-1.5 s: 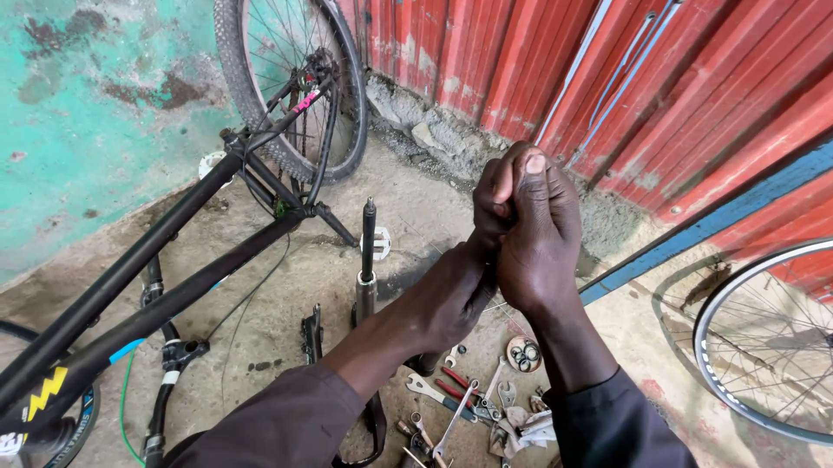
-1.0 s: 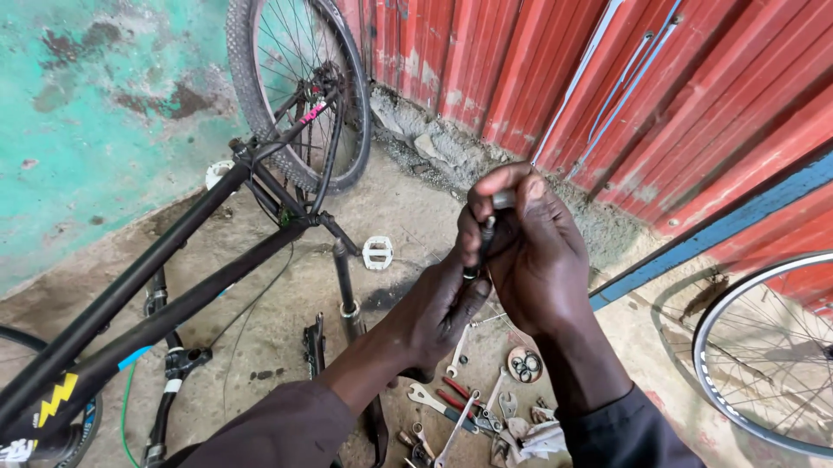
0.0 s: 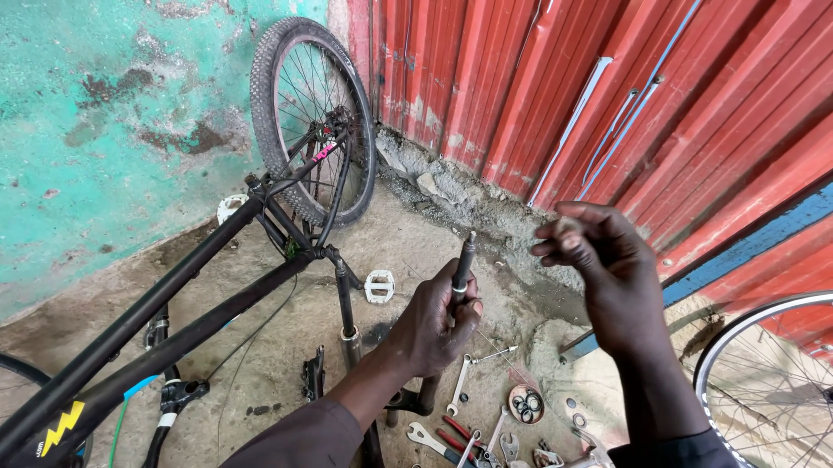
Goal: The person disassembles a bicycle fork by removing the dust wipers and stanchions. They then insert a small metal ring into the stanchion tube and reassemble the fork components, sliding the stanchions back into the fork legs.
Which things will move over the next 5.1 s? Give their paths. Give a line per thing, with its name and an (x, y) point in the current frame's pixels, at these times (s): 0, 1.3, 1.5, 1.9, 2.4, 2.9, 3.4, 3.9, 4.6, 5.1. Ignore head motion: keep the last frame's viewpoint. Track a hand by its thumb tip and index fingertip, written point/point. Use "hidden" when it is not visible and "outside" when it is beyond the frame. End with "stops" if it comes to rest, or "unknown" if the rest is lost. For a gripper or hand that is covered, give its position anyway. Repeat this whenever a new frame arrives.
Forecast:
bicycle fork crown with two stanchion tubes: (449, 325) (460, 323) (461, 325) (461, 324) (464, 324) (465, 326) (464, 331) (464, 330) (466, 329) (455, 357)
small beige ring bushing: (565, 229) (545, 256) (542, 257) (541, 261) (550, 258) (551, 261) (551, 257) (557, 267) (558, 261) (522, 261)
left hand: (477, 308)/(474, 300) (490, 302)/(484, 296) (490, 299)/(483, 297) (492, 301)/(484, 297) (495, 302)/(487, 299) (496, 302)/(488, 299) (476, 278)/(483, 272) (475, 273)/(477, 273) (476, 273)/(479, 274) (499, 265)/(503, 256)
right hand: (565, 237)/(558, 212) (549, 272)/(542, 241) (548, 271)/(540, 243) (550, 272)/(534, 241) (569, 264)/(536, 237) (564, 269)/(539, 241) (565, 263)/(555, 246) (568, 283)/(563, 247) (567, 273)/(560, 232) (512, 282)/(540, 269)

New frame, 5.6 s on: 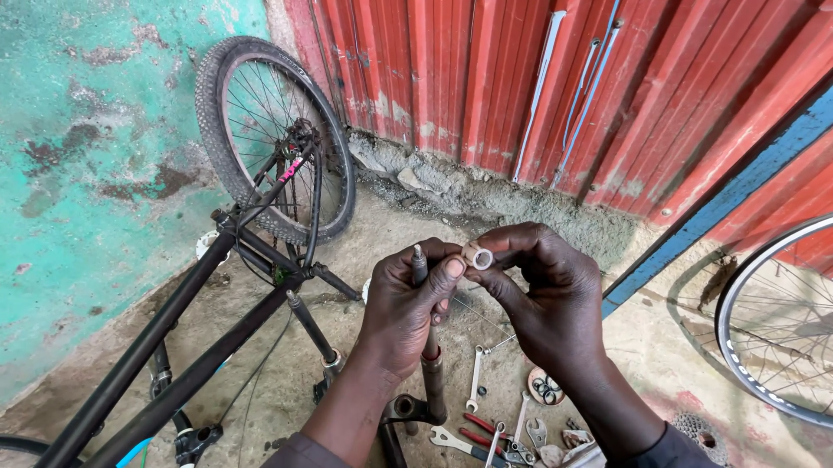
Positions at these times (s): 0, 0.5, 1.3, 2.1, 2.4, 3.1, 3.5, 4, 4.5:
small beige ring bushing: (479, 257) (477, 268) (474, 266) (477, 262) (464, 272) (443, 291) (441, 290) (442, 290) (434, 300)
left hand: (453, 267)/(460, 265) (463, 272)/(472, 270) (451, 263)/(463, 274) (449, 271)/(455, 275) (422, 280)/(441, 267) (415, 281)/(433, 278) (412, 281)/(432, 280) (411, 290)/(430, 274) (407, 298)/(426, 287)
right hand: (471, 266)/(483, 253) (466, 280)/(477, 264) (459, 281)/(481, 267) (468, 277)/(486, 261) (459, 290)/(465, 270) (447, 313)/(440, 285) (445, 312)/(439, 289) (446, 314)/(439, 290) (446, 320)/(428, 291)

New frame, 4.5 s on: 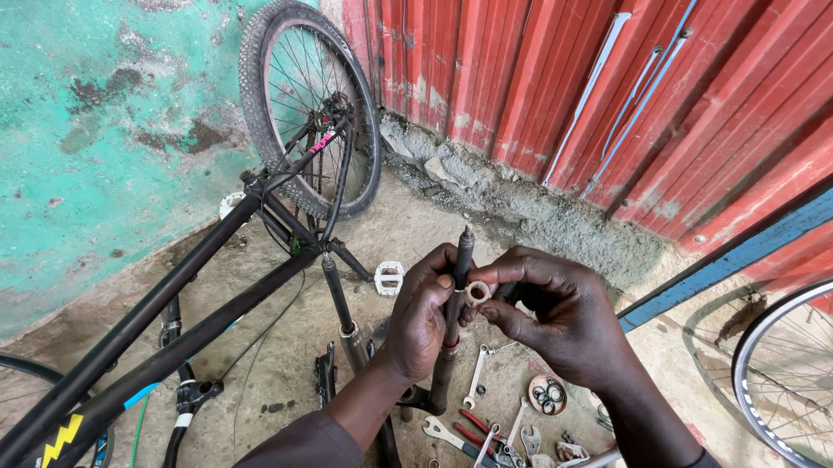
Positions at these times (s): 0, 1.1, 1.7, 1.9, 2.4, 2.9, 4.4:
bicycle fork crown with two stanchion tubes: (450, 343) (442, 335) (463, 373) (471, 390) (461, 436) (439, 429) (449, 409)
small beige ring bushing: (476, 292) (482, 293) (556, 304) (576, 332) (599, 396) (585, 414) (568, 402)
left hand: (447, 287)/(467, 279) (451, 278)/(472, 276) (498, 336)/(505, 346) (518, 348)/(530, 355) (534, 431)/(527, 390) (493, 435)/(490, 407) (497, 364)/(504, 355)
right hand: (485, 315)/(473, 283) (473, 319)/(481, 281) (545, 324)/(555, 290) (564, 356)/(562, 314) (597, 423)/(591, 380) (586, 439)/(570, 400) (551, 418)/(565, 390)

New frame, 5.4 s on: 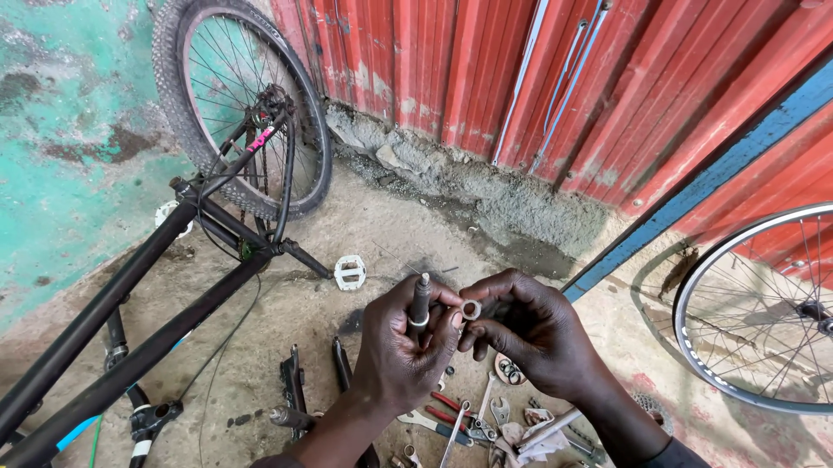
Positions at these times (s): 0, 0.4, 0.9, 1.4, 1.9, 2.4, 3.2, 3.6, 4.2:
bicycle fork crown with two stanchion tubes: (404, 361) (409, 349) (413, 367) (416, 346) (422, 339) (425, 330) (412, 330) (412, 334) (384, 316)
small beige ring bushing: (470, 309) (482, 297) (460, 291) (469, 266) (465, 260) (465, 252) (448, 237) (429, 234) (402, 231)
left hand: (460, 318)/(454, 314) (443, 325)/(456, 314) (457, 334)/(471, 325) (461, 325)/(467, 318) (460, 312)/(466, 308) (458, 303)/(464, 294) (445, 292)/(449, 301) (460, 292)/(464, 299) (417, 259)/(423, 279)
right hand: (477, 330)/(470, 300) (478, 319)/(478, 287) (458, 315)/(447, 281) (476, 293)/(460, 234) (462, 277)/(459, 253) (457, 273)/(452, 251) (449, 232)/(421, 232) (443, 253)/(412, 278) (441, 246)/(406, 242)

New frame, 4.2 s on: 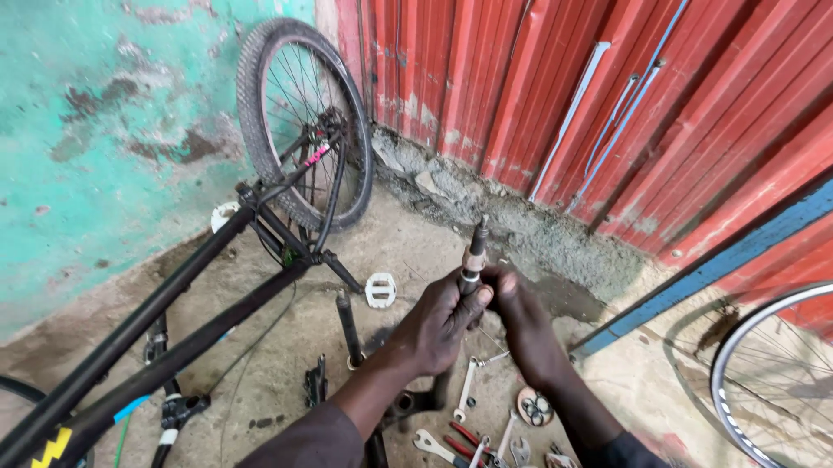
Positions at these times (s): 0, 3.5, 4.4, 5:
bicycle fork crown with two stanchion tubes: (452, 338) (401, 347) (483, 317) (517, 335)
left hand: (487, 288)/(489, 308) (293, 234)/(297, 261) (267, 250)/(282, 271) (429, 247)/(433, 258)

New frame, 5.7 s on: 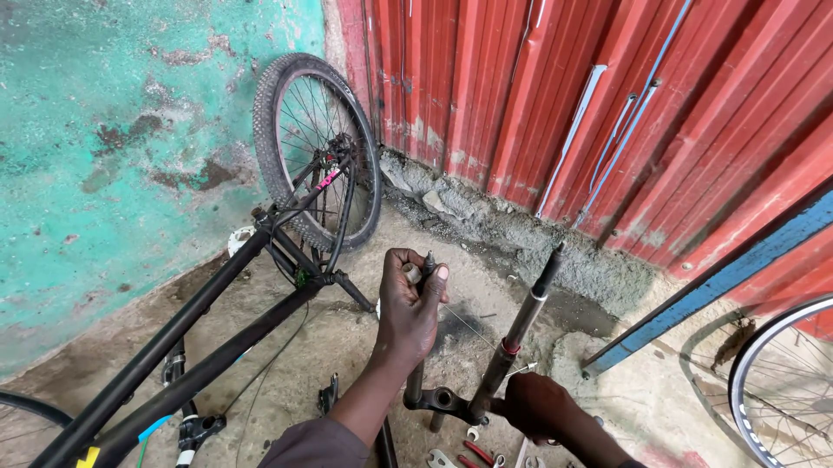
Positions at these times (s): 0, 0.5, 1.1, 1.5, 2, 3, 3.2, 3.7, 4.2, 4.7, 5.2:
bicycle fork crown with two stanchion tubes: (502, 359) (489, 388) (523, 380) (520, 374) (527, 363) (514, 351) (505, 341) (491, 361) (520, 334) (505, 351) (494, 333)
small beige ring bushing: (413, 273) (429, 276) (479, 286) (480, 282) (511, 266) (491, 266) (465, 258) (447, 265) hidden hidden hidden
left hand: (448, 277)/(423, 267) (464, 277)/(438, 267) (499, 310)/(482, 280) (494, 303)/(482, 278) (502, 293)/(496, 286) (490, 296)/(494, 310) (477, 285)/(475, 302) (455, 287)/(457, 311) (498, 296)/(511, 295) (529, 317)/(515, 342) (484, 300)/(467, 332)
right hand: (484, 405)/(531, 432) (463, 309)/(461, 284) (485, 307)/(474, 284) (481, 299)/(490, 290) (507, 275)/(502, 258) (496, 282)/(490, 252) (537, 278)/(529, 258) (510, 349)/(510, 351) (442, 366)/(446, 349) (444, 367)/(436, 375) (435, 375)/(431, 356)

